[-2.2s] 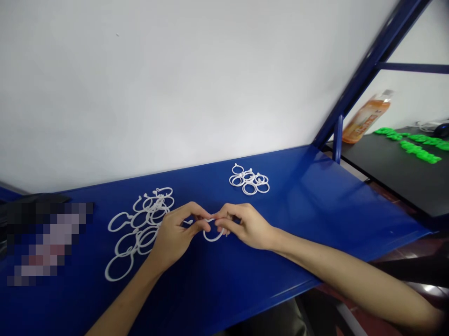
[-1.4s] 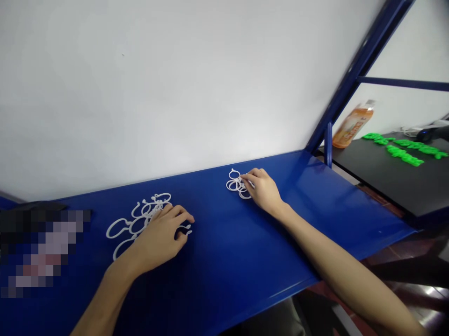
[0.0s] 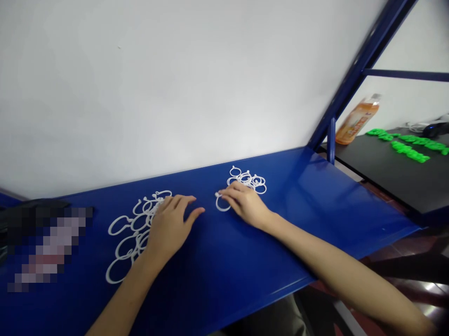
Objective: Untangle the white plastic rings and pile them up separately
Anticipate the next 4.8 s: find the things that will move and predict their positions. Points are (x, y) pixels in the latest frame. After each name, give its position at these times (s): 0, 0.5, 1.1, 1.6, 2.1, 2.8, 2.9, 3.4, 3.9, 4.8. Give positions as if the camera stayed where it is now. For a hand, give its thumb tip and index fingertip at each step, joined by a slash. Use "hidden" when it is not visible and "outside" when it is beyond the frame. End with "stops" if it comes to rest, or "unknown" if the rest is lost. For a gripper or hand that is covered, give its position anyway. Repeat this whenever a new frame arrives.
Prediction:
white plastic ring: (224, 202) (248, 180) hidden hidden hidden hidden hidden hidden hidden hidden
white plastic ring: (163, 195) (177, 195) (190, 201) (217, 220) (220, 224) (219, 227) (226, 202) (261, 177) hidden hidden
left hand: (199, 207)/(195, 201) (179, 209)/(181, 207) (192, 209)/(193, 208) (210, 217)/(214, 216) (215, 219)/(215, 216) (212, 217)/(209, 218) (201, 210)/(202, 206) (176, 214)/(185, 211) (174, 220)/(177, 220) (218, 229)/(214, 218)
right hand: (225, 197)/(217, 196) (241, 176)/(238, 172) (219, 210)/(216, 205) (216, 224)/(224, 222) (219, 216)/(217, 214) (219, 218)/(215, 221) (228, 197)/(223, 197) (258, 171)/(257, 175) (257, 167)/(257, 167) (219, 215)/(208, 214)

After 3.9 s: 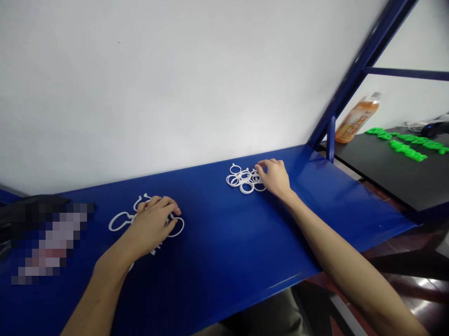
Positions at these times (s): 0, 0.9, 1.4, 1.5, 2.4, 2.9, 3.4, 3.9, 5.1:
white plastic ring: hidden (219, 220) (217, 225) (216, 222) (219, 227) (219, 232) (256, 162) (249, 170) (249, 170)
white plastic ring: hidden (166, 203) (166, 203) (166, 203) (166, 203) (166, 203) (166, 203) (174, 200) (216, 230)
left hand: (175, 216)/(178, 216) (219, 225)/(214, 214) (206, 215)/(213, 222) (205, 213)/(212, 219) (206, 216)/(217, 219) (209, 219)/(215, 226) (180, 200)/(169, 198) (178, 203)/(175, 208) (214, 215)/(213, 218)
right hand: (257, 165)/(257, 165) (220, 211)/(209, 211) (219, 218)/(216, 224) (218, 217)/(215, 222) (217, 217)/(212, 222) (218, 222)/(214, 227) (256, 163)/(253, 163) (255, 163)/(250, 166) (218, 225)/(214, 229)

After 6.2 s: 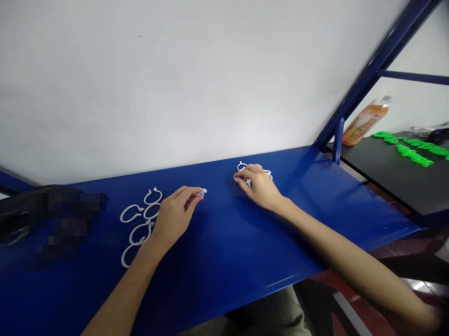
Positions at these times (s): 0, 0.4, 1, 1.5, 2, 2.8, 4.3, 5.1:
white plastic ring: (201, 193) (228, 208) (231, 205) (225, 212) (228, 224) (270, 171) hidden hidden
white plastic ring: (180, 216) (180, 216) (180, 216) (180, 216) (180, 216) (180, 216) (225, 213) (228, 221)
left hand: (202, 195)/(203, 193) (190, 185)/(175, 173) (182, 187)/(179, 180) (216, 206)/(213, 209) (223, 212)/(215, 219) (178, 205)/(183, 196) (218, 208)/(215, 210) (215, 211)/(219, 215)
right hand: (237, 179)/(234, 178) (227, 201)/(220, 201) (231, 198)/(228, 197) (228, 203)/(220, 201) (227, 213)/(221, 217) (268, 167)/(263, 164) (224, 207)/(220, 206) (227, 213)/(225, 218)

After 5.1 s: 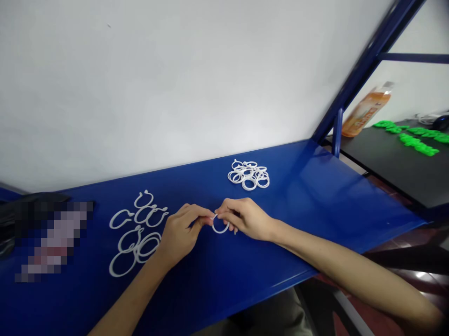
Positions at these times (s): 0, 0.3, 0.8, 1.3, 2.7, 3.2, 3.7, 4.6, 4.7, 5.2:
white plastic ring: (220, 223) (253, 172) hidden hidden hidden hidden hidden hidden hidden hidden
white plastic ring: (156, 217) (157, 216) (158, 216) (200, 211) (222, 211) (219, 206) (256, 170) hidden hidden hidden
white plastic ring: (144, 215) (155, 218) (173, 223) (190, 228) (226, 211) (214, 223) (215, 215) (220, 223) (220, 221) (252, 166)
left hand: (207, 213)/(212, 217) (177, 200)/(180, 194) (155, 206)/(162, 200) (193, 206)/(190, 210) (212, 215)/(219, 202) (214, 212)/(220, 206) (211, 210)/(214, 203) (214, 216)/(213, 223) (214, 214)/(213, 222) (156, 199)/(149, 200)
right hand: (219, 214)/(218, 220) (248, 170)/(246, 170) (262, 162)/(261, 164) (220, 206)/(224, 200) (218, 205)/(221, 206) (218, 201)/(225, 204) (251, 165)/(250, 162) (221, 217)/(222, 220) (219, 217)/(219, 218) (252, 163)/(250, 163)

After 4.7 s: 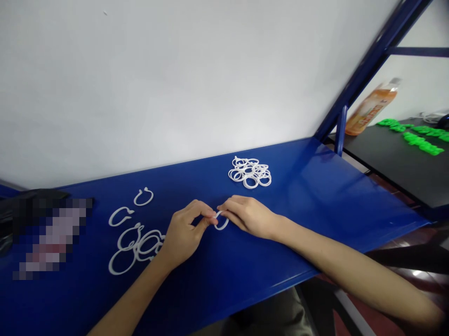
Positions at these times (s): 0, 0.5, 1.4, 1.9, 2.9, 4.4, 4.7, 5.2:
white plastic ring: (221, 220) (255, 163) hidden hidden hidden hidden hidden hidden
white plastic ring: (144, 197) (144, 197) (205, 208) (219, 205) (228, 174) (227, 170) stops
white plastic ring: (120, 217) (120, 217) (120, 217) (120, 217) hidden (207, 223) (215, 219) (210, 214)
left hand: (215, 212)/(213, 220) (156, 197)/(148, 197) (211, 209)/(208, 202) (208, 207)/(213, 207) (155, 190)/(156, 185) (208, 211)/(201, 202) (202, 208)/(209, 206) (203, 205)/(203, 199)
right hand: (220, 215)/(220, 216) (253, 161)/(251, 161) (213, 214)/(217, 217) (212, 218)/(215, 205) (229, 168)/(226, 170) (209, 215)/(210, 212) (210, 210)/(213, 211) (213, 203)/(210, 200)

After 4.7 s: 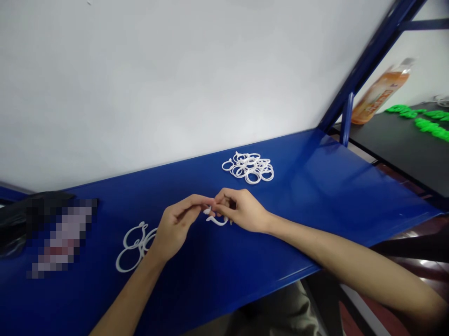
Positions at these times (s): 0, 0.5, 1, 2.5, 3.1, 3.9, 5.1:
white plastic ring: (151, 241) (151, 241) (151, 241) (189, 214) (212, 218) (214, 227) (280, 165)
white plastic ring: (148, 247) (148, 247) (148, 247) (190, 228) (191, 228) hidden (191, 225)
left hand: (204, 206)/(211, 203) (205, 202)/(205, 196) (212, 209)/(209, 205) (186, 209)/(182, 213) (207, 207)/(201, 203) (211, 215)/(210, 217) (190, 215)/(196, 202)
right hand: (212, 207)/(215, 208) (215, 200)/(211, 197) (216, 211)/(214, 216) (205, 219)/(207, 211) (212, 208)/(205, 213) (212, 216)/(205, 223) (277, 162)/(278, 163)

